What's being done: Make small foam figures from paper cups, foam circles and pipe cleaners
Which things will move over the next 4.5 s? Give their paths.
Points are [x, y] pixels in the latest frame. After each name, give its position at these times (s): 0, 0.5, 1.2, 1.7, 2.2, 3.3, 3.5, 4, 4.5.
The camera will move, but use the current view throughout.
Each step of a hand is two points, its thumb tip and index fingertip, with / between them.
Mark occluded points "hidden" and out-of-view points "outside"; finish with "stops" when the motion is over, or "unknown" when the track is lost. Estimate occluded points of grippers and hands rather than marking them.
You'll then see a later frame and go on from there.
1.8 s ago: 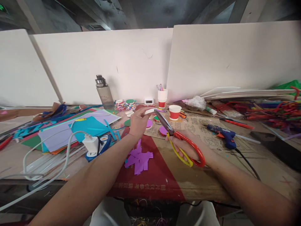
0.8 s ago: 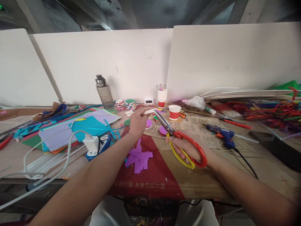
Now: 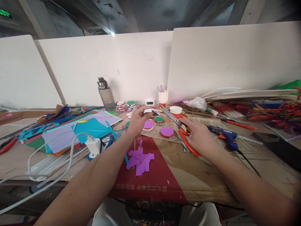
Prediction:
paper cup base with green foam circle and purple tab: [150, 112] [149, 112] [150, 112] [151, 113] [151, 114] [152, 114] [152, 115] [154, 118] [153, 118]
left hand: [154, 113]/[154, 110] [154, 112]/[154, 110] [155, 114]/[155, 110] [156, 114]/[155, 111] [156, 115]/[155, 112] [157, 116]/[156, 113] [157, 116]/[156, 113] [158, 117]/[157, 116] [157, 117]/[156, 116]
right hand: [184, 130]/[177, 123] [186, 131]/[180, 121] [189, 131]/[180, 121] [187, 132]/[180, 122] [189, 132]/[180, 121] [191, 130]/[182, 120] [192, 131]/[182, 121] [191, 132]/[182, 123] [192, 130]/[183, 121]

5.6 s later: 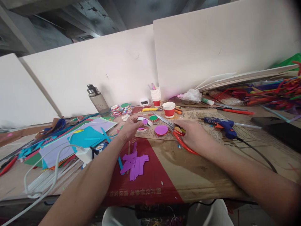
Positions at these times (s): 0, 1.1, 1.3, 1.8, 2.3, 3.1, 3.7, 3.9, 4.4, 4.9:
red and yellow handled scissors: [174, 128] [174, 126] [175, 125] [174, 126] [173, 128] [174, 127] [179, 122] stops
paper cup base with green foam circle and purple tab: [144, 121] [142, 119] [142, 120] [143, 122] [143, 123] [143, 125] [150, 123] [157, 128] [163, 133] [148, 122]
left hand: [147, 122]/[147, 120] [145, 119]/[145, 118] [146, 120]/[146, 119] [147, 122]/[146, 121] [147, 122]/[146, 123] [147, 122]/[147, 124] [152, 118]/[152, 117] [161, 123]/[161, 121] [167, 128]/[167, 127] [149, 119]/[149, 118]
right hand: [180, 132]/[171, 127] [184, 129]/[174, 121] [186, 129]/[174, 121] [187, 127]/[173, 118] [184, 129]/[172, 122] [178, 131]/[170, 126] [172, 126]/[172, 122] [169, 124]/[171, 118] [167, 123]/[169, 120] [179, 128]/[172, 120]

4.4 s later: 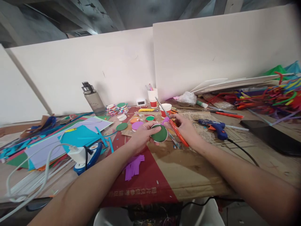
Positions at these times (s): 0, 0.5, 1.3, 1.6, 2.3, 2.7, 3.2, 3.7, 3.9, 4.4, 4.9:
paper cup base with green foam circle and purple tab: [159, 133] [145, 122] [138, 118] [138, 118] [138, 118] [138, 118] [139, 119] [140, 118] stops
left hand: [163, 128]/[163, 128] [146, 119]/[146, 118] [143, 119]/[142, 115] [143, 118]/[141, 114] [143, 118]/[142, 114] [143, 118]/[142, 114] [144, 118]/[143, 114] [145, 117]/[143, 114] stops
right hand: [164, 124]/[166, 121] [176, 129]/[169, 121] [179, 131]/[170, 124] stops

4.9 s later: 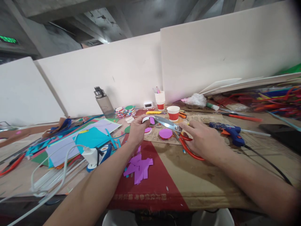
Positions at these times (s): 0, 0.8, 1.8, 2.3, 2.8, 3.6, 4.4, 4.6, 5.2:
paper cup base with green foam circle and purple tab: [149, 120] [151, 121] [149, 121] [149, 121] [149, 121] [149, 120] [151, 122] [151, 122] [153, 125]
left hand: [154, 119]/[153, 117] [155, 119]/[154, 118] [152, 120]/[151, 119] [153, 121]/[151, 119] [154, 121]/[152, 119] [154, 121]/[152, 118] [157, 121]/[153, 121] [156, 119]/[153, 122] [157, 122]/[154, 124]

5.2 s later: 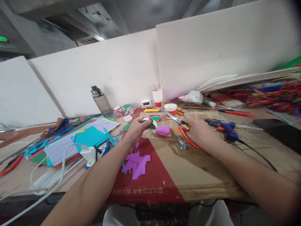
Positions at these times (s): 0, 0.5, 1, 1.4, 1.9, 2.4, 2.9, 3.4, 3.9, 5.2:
red and yellow handled scissors: [181, 125] [187, 127] [187, 130] [188, 129] [183, 129] [186, 131] stops
paper cup base with green foam circle and purple tab: [150, 123] [148, 125] [150, 125] [148, 119] [143, 114] [135, 112] [137, 112] [139, 114] [142, 115] [148, 119]
left hand: [153, 120]/[151, 122] [152, 116]/[150, 117] [153, 117]/[151, 117] [148, 118]/[145, 115] [140, 112]/[137, 114] [135, 110]/[133, 111] [136, 111]/[134, 112] [138, 111]/[137, 112] [142, 113]/[140, 115] [153, 119]/[147, 118]
right hand: [184, 128]/[179, 122] [186, 129]/[186, 126] [185, 130]/[186, 128] [187, 130]/[187, 127] [180, 127]/[178, 127] [141, 140]/[139, 141] [146, 146]/[142, 147] [145, 149]/[145, 149] [149, 135]/[149, 136] [151, 126]/[157, 130]

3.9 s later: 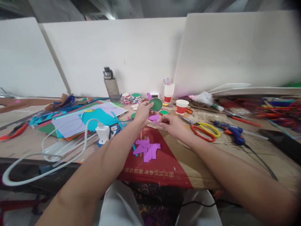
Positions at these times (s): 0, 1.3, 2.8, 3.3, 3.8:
paper cup base with green foam circle and purple tab: [156, 104] [161, 109] [156, 112] [158, 109] [155, 109]
purple foam strip: hidden [166, 119] [164, 133] stops
blue hot glue gun: [234, 132] [234, 132] hidden hidden [195, 97]
left hand: [156, 103]/[154, 104] [166, 110]/[159, 108] [158, 105]/[157, 107] [158, 108]/[155, 108] [155, 107]/[153, 108]
right hand: [159, 124]/[160, 125] [163, 116]/[167, 121] unknown

